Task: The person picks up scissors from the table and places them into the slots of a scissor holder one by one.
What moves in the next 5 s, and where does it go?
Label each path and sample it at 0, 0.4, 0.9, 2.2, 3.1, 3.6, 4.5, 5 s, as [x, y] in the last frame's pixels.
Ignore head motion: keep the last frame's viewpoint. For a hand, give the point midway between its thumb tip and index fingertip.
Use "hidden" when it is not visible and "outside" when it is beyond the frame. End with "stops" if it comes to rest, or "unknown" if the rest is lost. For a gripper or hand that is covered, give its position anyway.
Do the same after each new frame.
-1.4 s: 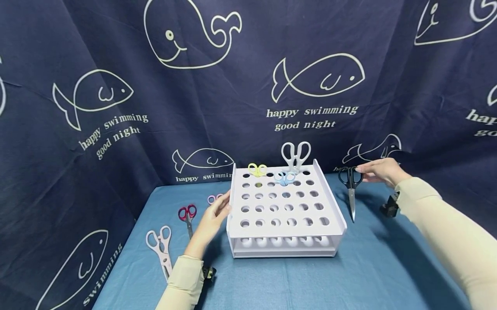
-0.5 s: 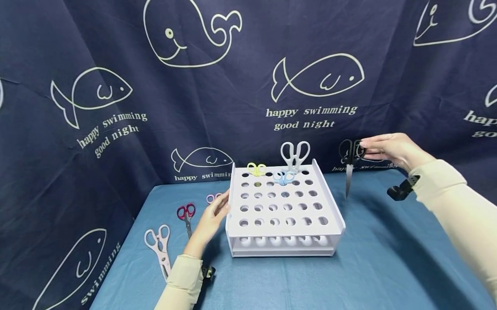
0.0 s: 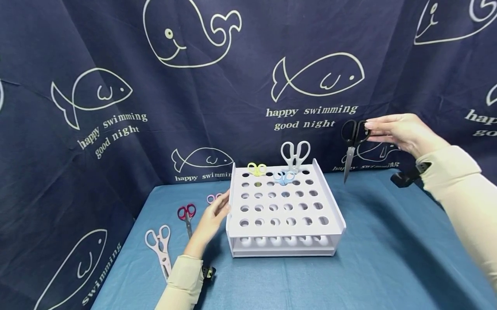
black-handled scissors: [353, 146] [347, 137] [335, 140] [321, 166] [316, 179] [315, 184] [314, 187] [313, 190]
right hand: [373, 124] [370, 115] [360, 119] [342, 148] [337, 164] [336, 169] [333, 174] [330, 177]

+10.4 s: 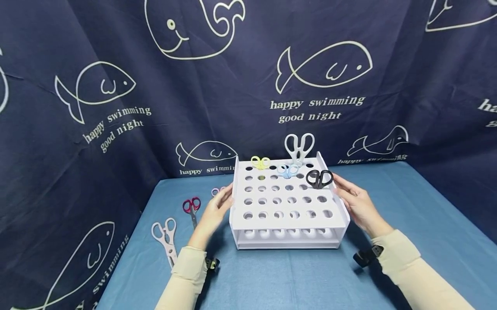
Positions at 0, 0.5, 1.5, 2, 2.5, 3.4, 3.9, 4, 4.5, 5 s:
left hand: [238, 191] [239, 191] [235, 190] [228, 190] [211, 184] [169, 203] [166, 222] [165, 224] [162, 232] [164, 231]

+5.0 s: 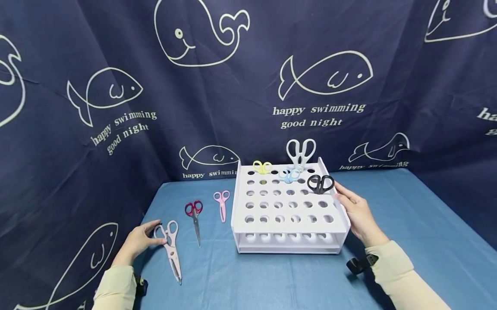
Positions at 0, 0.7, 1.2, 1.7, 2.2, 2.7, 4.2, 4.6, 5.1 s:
large pale pink scissors: [171, 248] [168, 250] [167, 251] [167, 253] [167, 254] [168, 257] [172, 211] [179, 175] [207, 154]
left hand: [166, 233] [165, 235] [164, 234] [163, 234] [160, 235] [157, 235] [157, 177] [160, 146] [183, 124]

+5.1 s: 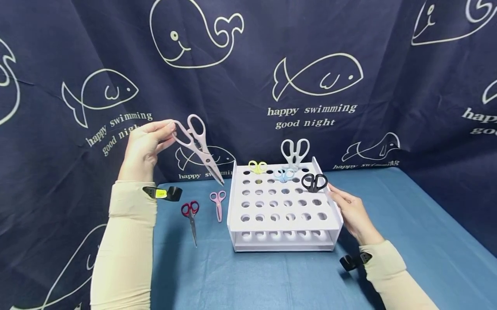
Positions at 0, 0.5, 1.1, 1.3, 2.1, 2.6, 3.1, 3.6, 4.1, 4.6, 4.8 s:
large pale pink scissors: [203, 152] [226, 153] [236, 164] [237, 166] [243, 179] stops
left hand: [179, 125] [204, 125] [218, 135] [221, 137] [231, 151] [237, 156] [239, 157] [236, 157] [236, 157] [234, 156] [231, 155]

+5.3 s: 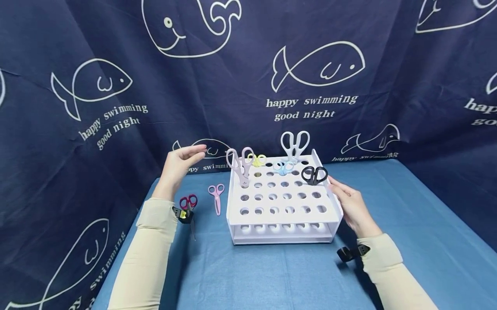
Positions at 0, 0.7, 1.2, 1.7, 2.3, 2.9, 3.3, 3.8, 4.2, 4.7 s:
left hand: [210, 150] [194, 165] [190, 176] [188, 185] [188, 196] [189, 199] stops

